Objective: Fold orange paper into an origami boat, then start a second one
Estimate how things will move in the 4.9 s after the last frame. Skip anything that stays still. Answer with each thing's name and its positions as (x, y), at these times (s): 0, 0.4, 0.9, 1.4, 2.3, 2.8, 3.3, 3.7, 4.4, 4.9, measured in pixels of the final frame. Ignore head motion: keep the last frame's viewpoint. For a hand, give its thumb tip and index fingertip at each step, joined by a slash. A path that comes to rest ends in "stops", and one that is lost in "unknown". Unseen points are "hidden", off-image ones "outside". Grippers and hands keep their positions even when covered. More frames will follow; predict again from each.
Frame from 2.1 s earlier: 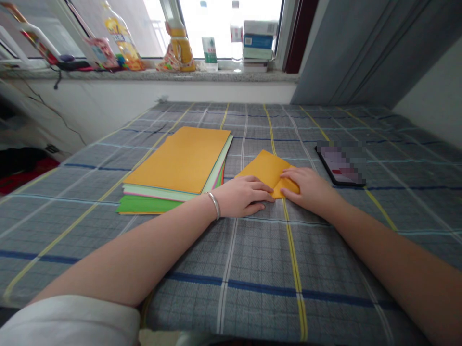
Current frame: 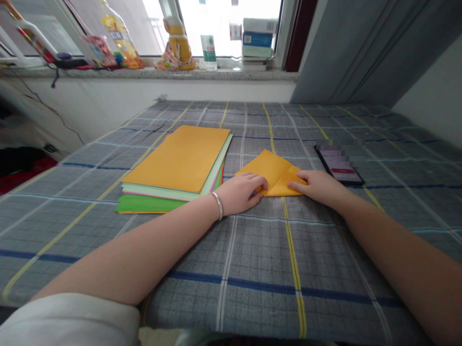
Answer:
left hand: (262, 195)/(268, 192) (268, 209)/(279, 193) (270, 212)/(279, 192) (265, 213)/(276, 194) (261, 202)/(273, 197) (263, 202)/(273, 195) (259, 201)/(272, 200) (257, 201)/(269, 196) (259, 203)/(265, 204) (269, 206)/(278, 188)
right hand: (288, 184)/(297, 189) (289, 182)/(297, 187) (290, 179)/(295, 181) (283, 190)/(279, 193) (290, 181)/(286, 170) (291, 179)/(294, 176) (292, 180)/(293, 180) stops

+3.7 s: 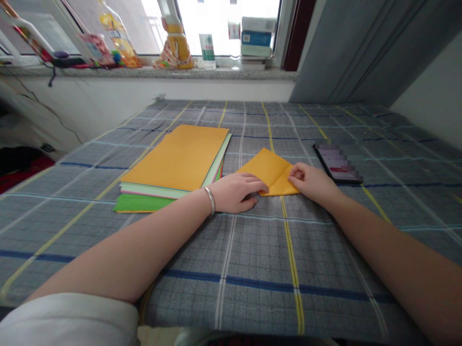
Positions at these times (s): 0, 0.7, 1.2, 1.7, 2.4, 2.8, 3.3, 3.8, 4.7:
left hand: (255, 200)/(268, 195) (258, 202)/(264, 203) (268, 205)/(277, 187) (270, 211)/(279, 188) (270, 213)/(278, 188) (269, 216)/(275, 197) (267, 215)/(275, 200) (265, 214)/(275, 200) (264, 212)/(275, 201)
right hand: (291, 180)/(292, 179) (291, 180)/(292, 179) (291, 179)/(292, 179) (291, 178)/(291, 179) (283, 196)/(276, 197) (287, 198)/(278, 198) (295, 195)/(295, 199) (308, 194)/(309, 201) (321, 191)/(325, 198)

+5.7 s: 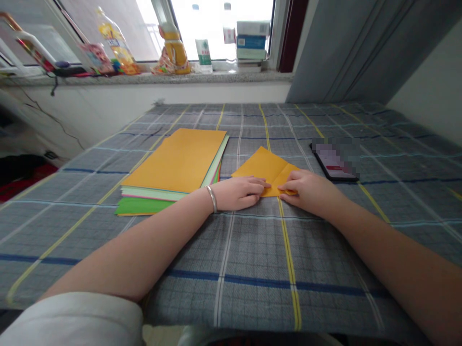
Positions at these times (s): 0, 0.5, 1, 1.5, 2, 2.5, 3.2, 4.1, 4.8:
left hand: (258, 197)/(262, 205) (271, 189)/(264, 189) (265, 184)/(259, 185) (260, 182)/(256, 184) (256, 182)/(257, 183) (262, 185)/(260, 185) (254, 182)/(255, 181) (260, 186)/(267, 177) (268, 189)/(268, 184)
right hand: (282, 196)/(281, 193) (277, 187)/(277, 190) (288, 183)/(289, 185) (309, 175)/(306, 174) (295, 181)/(294, 181) (273, 190)/(276, 193) (294, 174)/(295, 178) (289, 181)/(289, 184) (279, 194)/(282, 194)

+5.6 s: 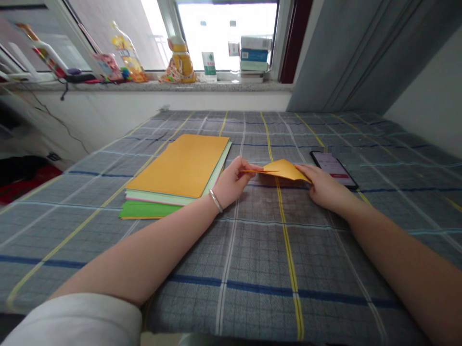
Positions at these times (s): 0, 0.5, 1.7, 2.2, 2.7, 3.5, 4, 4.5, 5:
folded orange paper sheet: (280, 171) (271, 163) (278, 189) (278, 190) (277, 187) stops
left hand: (253, 174)/(249, 172) (245, 164)/(239, 155) (268, 202)/(273, 185) (266, 202)/(271, 184) (267, 198)/(273, 181) (266, 200)/(272, 185) (271, 201)/(273, 185) (272, 206)/(275, 185) (267, 198)/(274, 185)
right hand: (308, 186)/(293, 167) (295, 174)/(297, 158) (309, 189)/(294, 189) (306, 193)/(292, 192) (301, 194)/(294, 196) (288, 189)/(285, 190) (287, 188)/(291, 192) stops

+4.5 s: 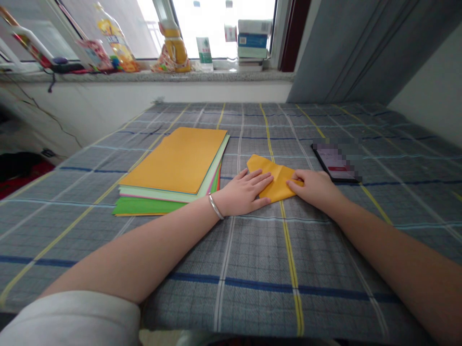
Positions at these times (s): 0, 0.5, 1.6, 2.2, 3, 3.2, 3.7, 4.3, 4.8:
left hand: (272, 201)/(274, 179) (267, 193)/(274, 180) (272, 195)/(273, 177) (276, 190)/(275, 173) (273, 188)/(274, 171) (274, 189)/(279, 176) (277, 187)/(279, 175) (276, 189)/(280, 175) (275, 197)/(280, 175)
right hand: (287, 182)/(293, 186) (289, 181)/(295, 186) (288, 175)/(292, 180) (287, 175)/(291, 179) (285, 175)/(290, 178) (286, 175)/(290, 178) (285, 174)/(290, 178) (283, 196)/(277, 198) (283, 197)/(276, 202)

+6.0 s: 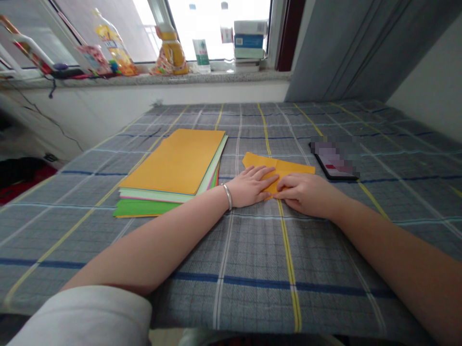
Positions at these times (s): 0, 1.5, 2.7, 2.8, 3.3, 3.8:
left hand: (271, 195)/(277, 178) (271, 197)/(278, 180) (267, 196)/(276, 180) (265, 195)/(277, 177) (275, 201)/(272, 192) (275, 186)/(271, 185)
right hand: (283, 196)/(275, 201) (300, 187)/(292, 192) (314, 176)/(312, 179) (303, 179)/(301, 176) (283, 188)/(284, 190) (283, 184)/(281, 187)

